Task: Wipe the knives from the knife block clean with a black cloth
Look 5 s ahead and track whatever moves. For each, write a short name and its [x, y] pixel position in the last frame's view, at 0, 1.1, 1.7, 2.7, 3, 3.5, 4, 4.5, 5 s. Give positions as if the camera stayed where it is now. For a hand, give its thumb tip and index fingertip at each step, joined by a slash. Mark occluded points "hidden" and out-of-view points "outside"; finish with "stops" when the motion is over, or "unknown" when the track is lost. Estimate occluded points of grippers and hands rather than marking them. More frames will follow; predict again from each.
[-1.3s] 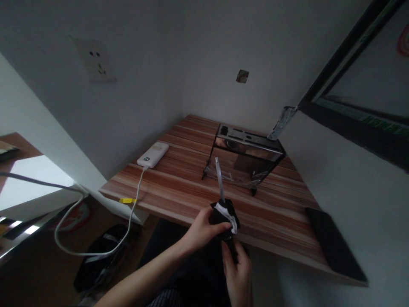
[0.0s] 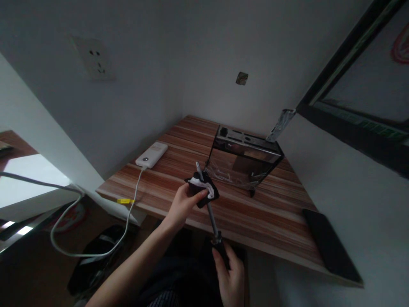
black cloth with white lining: [202, 188] [200, 181] [219, 217] [201, 192] [189, 177] [179, 168] [198, 186] [220, 217] [219, 217]
honing steel with black handle: [213, 223] [212, 227] [215, 193] [212, 222] [207, 221] [203, 221] [211, 221] [215, 193] [213, 194]
left hand: [208, 190]/[205, 186] [204, 184]/[204, 183] [225, 228]/[224, 217] [208, 196]/[205, 192] [194, 179]/[193, 176] [182, 168]/[182, 167] [202, 188]/[202, 185] [227, 226]/[225, 216] [226, 225]/[224, 217]
right hand: [215, 249]/[213, 240] [213, 254]/[211, 245] [218, 242]/[216, 236] [213, 249]/[211, 240] [211, 253]/[210, 241] [211, 253]/[208, 243] [212, 246]/[211, 239] [219, 240]/[215, 236] [219, 242]/[216, 235]

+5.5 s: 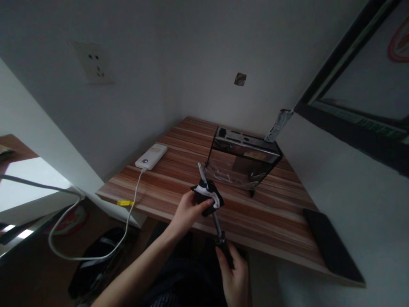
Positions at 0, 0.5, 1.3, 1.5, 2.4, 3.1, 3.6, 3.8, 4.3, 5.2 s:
black cloth with white lining: [207, 197] [194, 170] [205, 183] [213, 194] [221, 217] [212, 205] [196, 181] [188, 173] [164, 156] [192, 183]
honing steel with black handle: [217, 225] [213, 223] [216, 226] [220, 226] [218, 192] [220, 230] [211, 221] [207, 219] [203, 227] [243, 213]
left hand: [214, 200]/[211, 195] [199, 172]/[198, 168] [209, 186]/[208, 183] [220, 198]/[216, 194] [227, 226]/[227, 217] [220, 212]/[217, 206] [203, 185]/[200, 181] [194, 175]/[191, 172] [171, 155]/[169, 152] [193, 185]/[192, 181]
right hand: [218, 249]/[216, 240] [218, 258]/[217, 248] [216, 257]/[215, 248] [218, 250]/[217, 242] [220, 241]/[218, 235] [218, 245]/[216, 236] [214, 249]/[213, 240] [213, 253]/[212, 242] [211, 258]/[209, 248] [249, 244]/[247, 235]

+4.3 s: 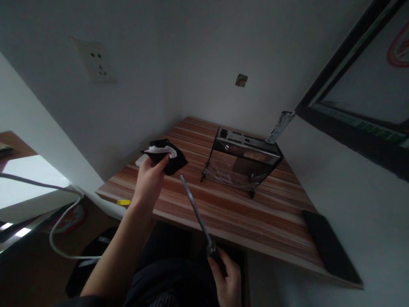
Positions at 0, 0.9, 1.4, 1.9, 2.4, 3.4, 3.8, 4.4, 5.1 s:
black cloth with white lining: [166, 156] [193, 183] [197, 186] stops
honing steel with black handle: [203, 227] [243, 214] [319, 117] [310, 65] [285, 91] [262, 113] [254, 127] [248, 137] [251, 134]
left hand: [173, 155]/[171, 152] [194, 185]/[193, 181] [197, 189]/[196, 183] stops
right hand: [210, 259]/[209, 249] [249, 245]/[247, 236] [375, 124]/[373, 115] outside/[382, 0] [312, 34]/[328, 33] [275, 80]/[277, 88] [258, 114]/[261, 120] [249, 128]/[254, 132] [252, 125]/[251, 128]

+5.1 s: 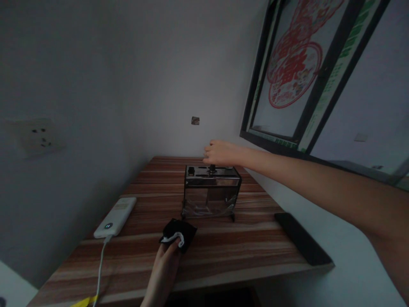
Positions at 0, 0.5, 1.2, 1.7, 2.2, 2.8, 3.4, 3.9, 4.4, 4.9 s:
black cloth with white lining: [178, 235] [181, 233] [202, 250] [223, 247] [230, 238] [229, 234] [237, 205] [232, 207] [232, 209] [238, 209]
honing steel with black handle: [212, 167] [215, 157] stops
steel cleaver with silver handle: [231, 158] [231, 158] [231, 158] [231, 158] [231, 158] [228, 148] [224, 167] [222, 161] [229, 136] [241, 99]
left hand: [178, 238]/[176, 231] [181, 238]/[178, 230] [193, 249]/[197, 242] [219, 248]/[222, 238] [249, 169]/[255, 166] [229, 159]/[230, 165] [230, 167]/[231, 162] [230, 148]/[232, 150] unknown
right hand: [211, 161]/[211, 163] [214, 210]/[210, 206] [215, 243]/[215, 232] [224, 256]/[223, 231] [238, 233]/[234, 226] [240, 231]/[234, 226] [243, 208]/[239, 198] [237, 209]/[233, 199] [235, 211]/[231, 202] [243, 211]/[239, 200]

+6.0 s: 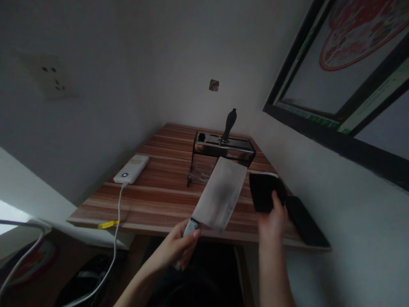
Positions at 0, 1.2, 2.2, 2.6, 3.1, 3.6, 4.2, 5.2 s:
black cloth with white lining: [266, 191] [211, 219] [215, 194] [206, 206] [208, 203] [231, 174] [226, 178] [211, 201]
steel cleaver with silver handle: [218, 197] [220, 188] [227, 178] [225, 186] [226, 184] [212, 203] [210, 204] [229, 185]
left hand: [201, 230]/[194, 238] [198, 232]/[195, 239] [200, 218]/[196, 220] [197, 223]/[189, 230] [199, 222]/[194, 224] stops
right hand: [272, 190]/[274, 186] [205, 235]/[198, 216] [208, 212]/[200, 195] [198, 221]/[190, 205] [200, 220]/[192, 203] [223, 187]/[218, 171] [220, 192]/[215, 176] [204, 215]/[197, 199]

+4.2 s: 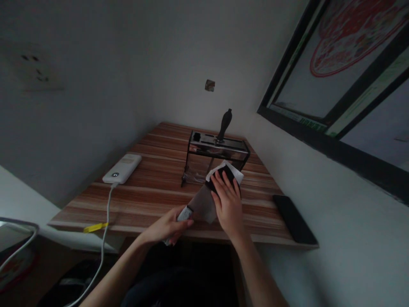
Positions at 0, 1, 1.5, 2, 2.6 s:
black cloth with white lining: [220, 178] [205, 201] [230, 176] [233, 171] [199, 208]
steel cleaver with silver handle: [204, 204] [223, 186] [208, 204] [209, 203] [219, 187]
left hand: [194, 222]/[191, 222] [194, 225]/[191, 225] [196, 226]/[196, 224] [195, 225]/[192, 224] [189, 227]/[186, 229]
right hand: [214, 192]/[210, 176] [198, 215]/[191, 199] [221, 190]/[218, 173] [224, 181]/[222, 165] [188, 221]/[182, 204]

